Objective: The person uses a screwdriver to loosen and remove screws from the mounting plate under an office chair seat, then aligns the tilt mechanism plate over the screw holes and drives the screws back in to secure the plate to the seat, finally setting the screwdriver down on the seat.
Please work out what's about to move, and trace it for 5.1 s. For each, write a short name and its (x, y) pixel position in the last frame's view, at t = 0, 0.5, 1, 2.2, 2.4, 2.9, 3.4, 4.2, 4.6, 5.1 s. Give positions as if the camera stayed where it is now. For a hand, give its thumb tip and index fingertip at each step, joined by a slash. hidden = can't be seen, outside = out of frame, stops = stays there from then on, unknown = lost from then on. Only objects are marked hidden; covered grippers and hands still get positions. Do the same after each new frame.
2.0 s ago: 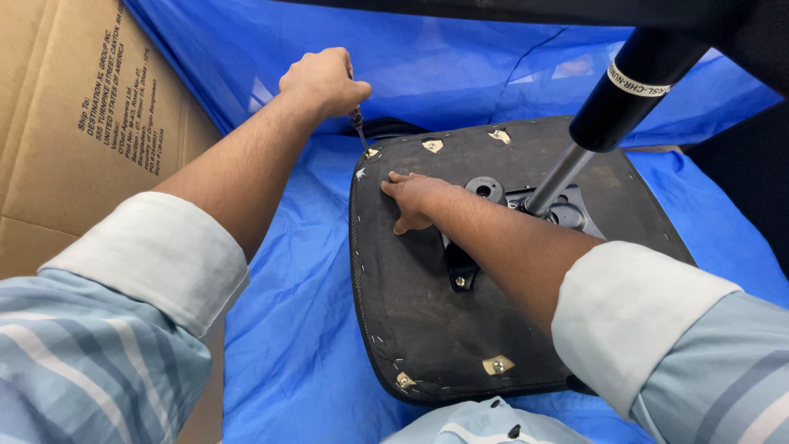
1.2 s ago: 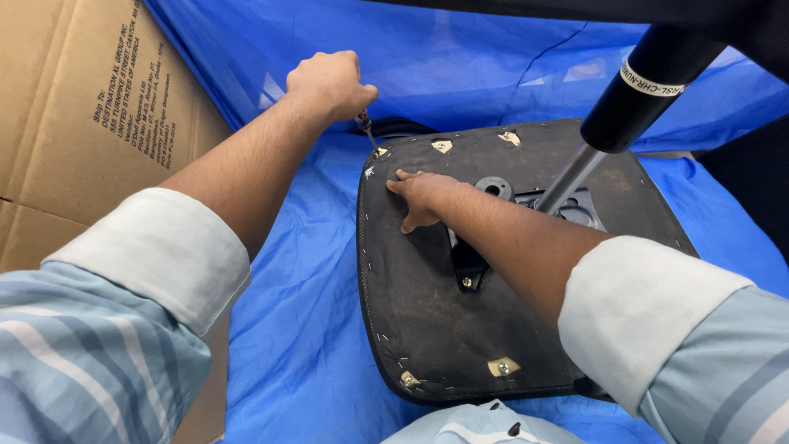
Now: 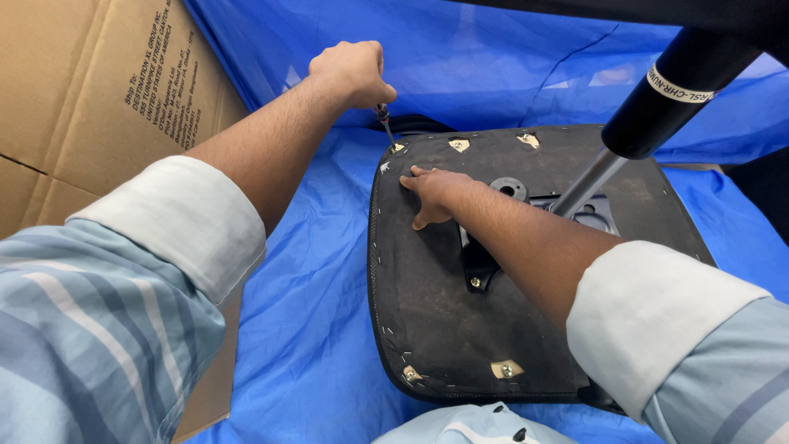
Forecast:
left hand: (382, 95)/(371, 76) (392, 79)/(363, 76) (393, 83)/(370, 80) (391, 73)/(363, 78) (376, 102)/(364, 79) (384, 91)/(368, 74) (397, 84)/(371, 77) (391, 87)/(373, 77) (396, 88)/(375, 82) (396, 83)/(373, 79)

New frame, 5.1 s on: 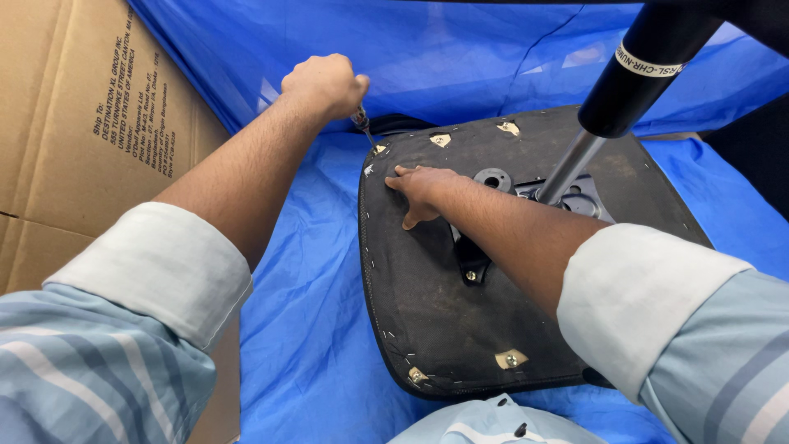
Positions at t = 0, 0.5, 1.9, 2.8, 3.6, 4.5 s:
left hand: (366, 83)/(343, 82) (366, 100)/(351, 90) (364, 98)/(344, 83) (375, 94)/(342, 81) (364, 102)/(349, 86) (363, 87)/(344, 82)

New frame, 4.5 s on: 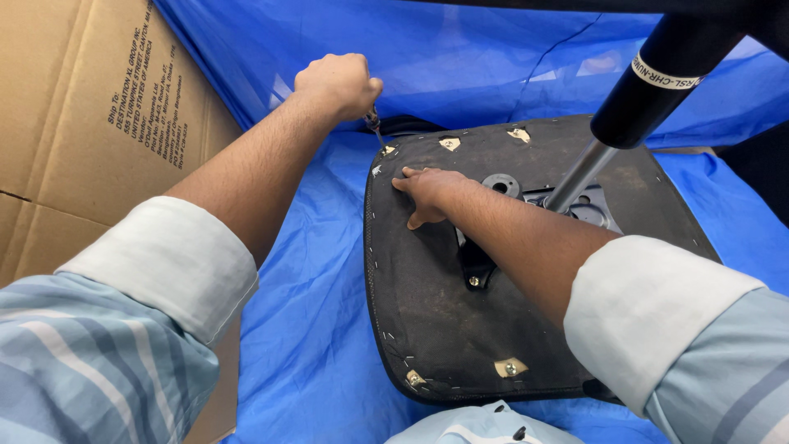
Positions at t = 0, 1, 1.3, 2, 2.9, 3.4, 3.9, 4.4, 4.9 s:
screwdriver: (372, 118) (372, 118) (370, 116) (416, 98) (437, 103) stops
left hand: (379, 86)/(360, 80) (375, 93)/(357, 79) (372, 96)/(357, 84) (415, 72)/(404, 65) (438, 76)/(424, 81) (440, 75)/(424, 79) (442, 78)/(425, 80) (449, 68)/(431, 66) (448, 82)/(434, 63)

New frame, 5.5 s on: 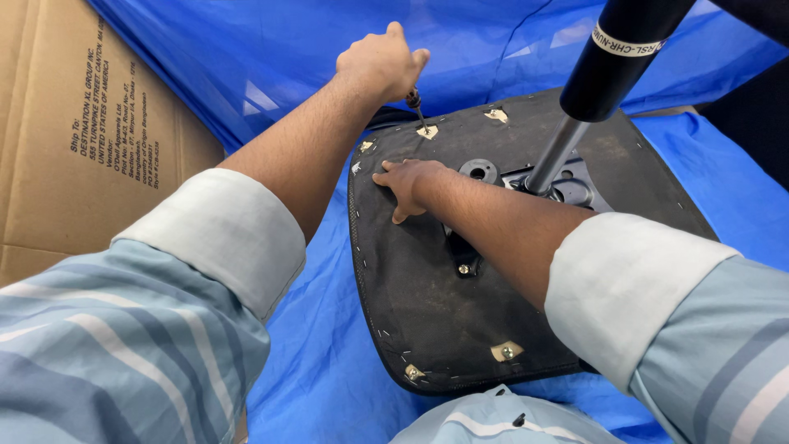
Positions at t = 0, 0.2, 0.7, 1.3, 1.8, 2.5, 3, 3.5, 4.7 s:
left hand: (422, 54)/(392, 45) (410, 75)/(394, 55) (416, 81)/(402, 61) (429, 57)/(399, 58) (415, 68)/(400, 66) (420, 68)/(395, 51) (431, 54)/(399, 56) (418, 63)/(402, 56) (422, 66)/(407, 52)

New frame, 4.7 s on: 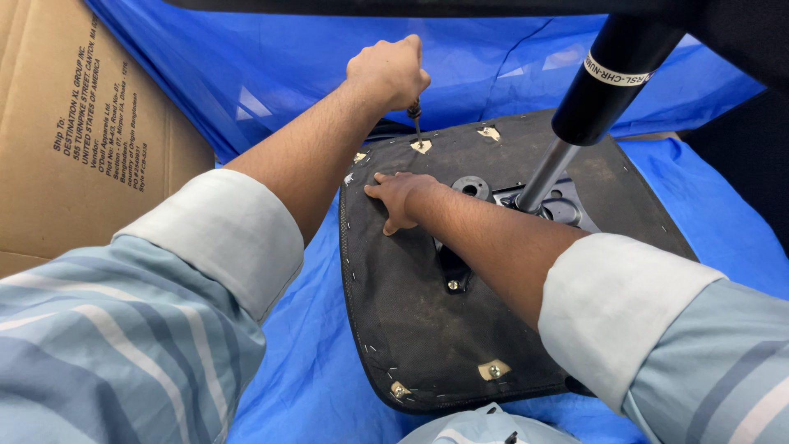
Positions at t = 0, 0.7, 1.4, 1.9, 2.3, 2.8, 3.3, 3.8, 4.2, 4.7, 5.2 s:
left hand: (424, 77)/(410, 63) (424, 76)/(412, 65) (419, 87)/(403, 74) (411, 87)/(392, 77) (409, 93)/(398, 84) (424, 71)/(399, 75) (422, 85)/(404, 73) (426, 87)/(407, 80) (426, 89)/(411, 70) (424, 93)/(413, 75) (435, 67)/(409, 70)

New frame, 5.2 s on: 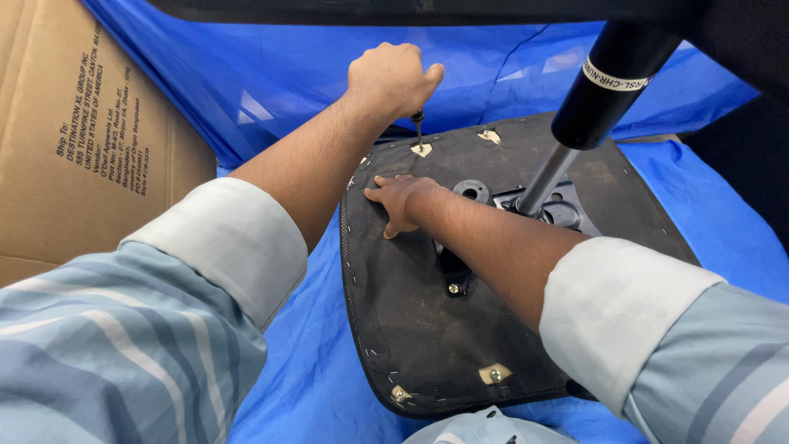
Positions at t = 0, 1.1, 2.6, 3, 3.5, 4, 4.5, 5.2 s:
screwdriver: (417, 115) (413, 117) (414, 101) (460, 98) (472, 104) stops
left hand: (433, 72)/(408, 75) (419, 99)/(409, 83) (414, 71)/(399, 74) (456, 78)/(445, 77) (471, 85)/(457, 89) (472, 87)/(459, 91) (474, 78)/(461, 83) (474, 80)/(459, 83)

